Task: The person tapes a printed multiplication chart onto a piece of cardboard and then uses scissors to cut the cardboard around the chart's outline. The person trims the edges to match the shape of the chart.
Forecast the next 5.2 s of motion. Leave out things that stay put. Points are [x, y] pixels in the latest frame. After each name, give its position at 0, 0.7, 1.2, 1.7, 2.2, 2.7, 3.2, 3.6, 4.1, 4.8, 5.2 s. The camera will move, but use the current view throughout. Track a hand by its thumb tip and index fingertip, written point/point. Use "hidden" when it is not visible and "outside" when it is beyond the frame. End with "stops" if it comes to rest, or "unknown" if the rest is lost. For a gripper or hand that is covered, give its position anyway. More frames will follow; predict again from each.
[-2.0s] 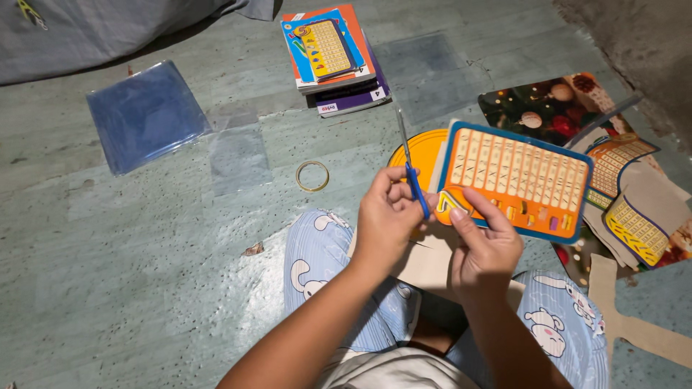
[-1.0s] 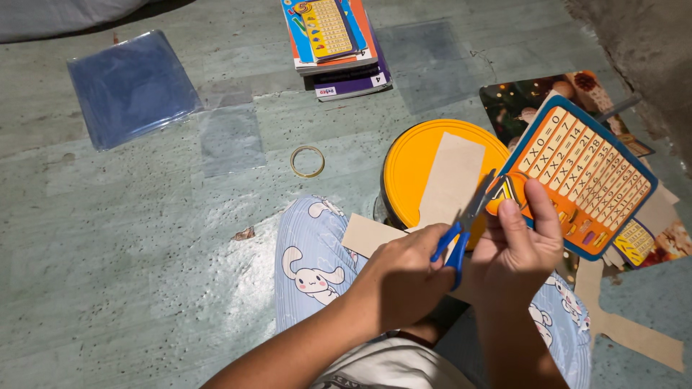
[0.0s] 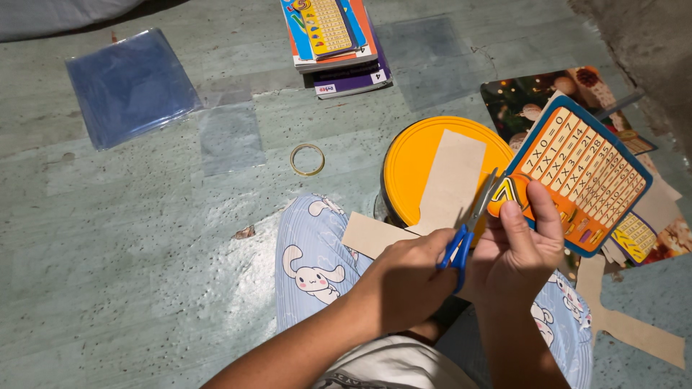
orange 7 times multiplication chart: [573, 175] [579, 179] [578, 182] [575, 183] [576, 183] [568, 182] [572, 183] [581, 186] [571, 187] [533, 184] [521, 182]
blue-handled scissors: [466, 228] [449, 219] [460, 230] [463, 231] [465, 232] [467, 231] [466, 234] [463, 235] [462, 235] [416, 181] [416, 169]
left hand: [452, 274]/[461, 241] [442, 264]/[440, 236] [443, 277]/[448, 252] [447, 278]/[452, 245] [448, 278]/[458, 247] [451, 277]/[460, 245] [451, 275]/[461, 257] [447, 281]/[454, 253] [448, 279]/[454, 254] [437, 213]/[427, 194] [438, 202]/[430, 179]
right hand: [513, 207]/[532, 183] [503, 210]/[519, 185] [505, 212]/[524, 185] [505, 219]/[525, 191] [509, 216]/[530, 189] [508, 216]/[530, 188] [508, 216]/[529, 188] [509, 216]/[530, 190] [506, 219]/[527, 191] [497, 217]/[488, 191] [474, 216]/[467, 190]

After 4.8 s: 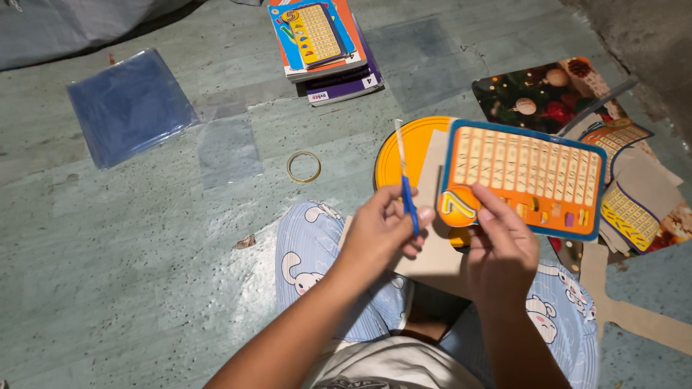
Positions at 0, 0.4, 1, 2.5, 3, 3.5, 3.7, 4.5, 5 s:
orange 7 times multiplication chart: [523, 179] [511, 177] [504, 195] [389, 148] [416, 140] [526, 177] [544, 176] [596, 231] [565, 232]
blue-handled scissors: [407, 183] [405, 172] [398, 171] [305, 162] [325, 149] [428, 149] [451, 145] [513, 179] [487, 177]
L-shaped cardboard offcut: [436, 255] [436, 255] [436, 255] [427, 234] [519, 222] outside outside [608, 317] [646, 334]
left hand: [427, 213]/[419, 195] [428, 203]/[421, 180] [425, 198]/[419, 183] [339, 180]/[325, 162] [356, 170]/[345, 152] [456, 180]/[444, 159] [478, 179]/[466, 157] [539, 213]/[528, 191] [509, 209]/[501, 186]
right hand: [489, 214]/[480, 189] [467, 214]/[458, 189] [461, 221]/[465, 205] [429, 282]/[425, 228] [587, 259]/[568, 202] outside outside [551, 317]/[565, 311] [659, 257]/[615, 233]

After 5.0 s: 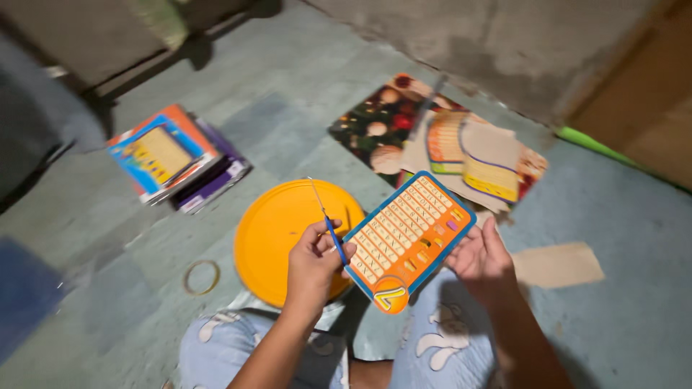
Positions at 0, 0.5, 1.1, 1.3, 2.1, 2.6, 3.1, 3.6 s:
orange 7 times multiplication chart: [409, 238] [344, 266] [356, 206] [361, 202] [351, 201] [313, 234] [319, 266] [258, 284]
blue-handled scissors: [329, 224] [274, 230] [287, 238] [305, 234] [319, 247] stops
left hand: [350, 245]/[341, 226] [266, 256]/[259, 227] [278, 250]/[273, 246] [287, 239]/[288, 234] [284, 231]/[286, 229] [273, 245]/[275, 243] [277, 268]/[278, 261] [229, 297]/[212, 266]
right hand: [485, 222]/[451, 217] [387, 258]/[374, 245] [387, 226]/[380, 207] [399, 225]/[391, 204] [368, 251]/[370, 223] [348, 273]/[351, 250] [326, 260]/[324, 246] [330, 256]/[322, 237]

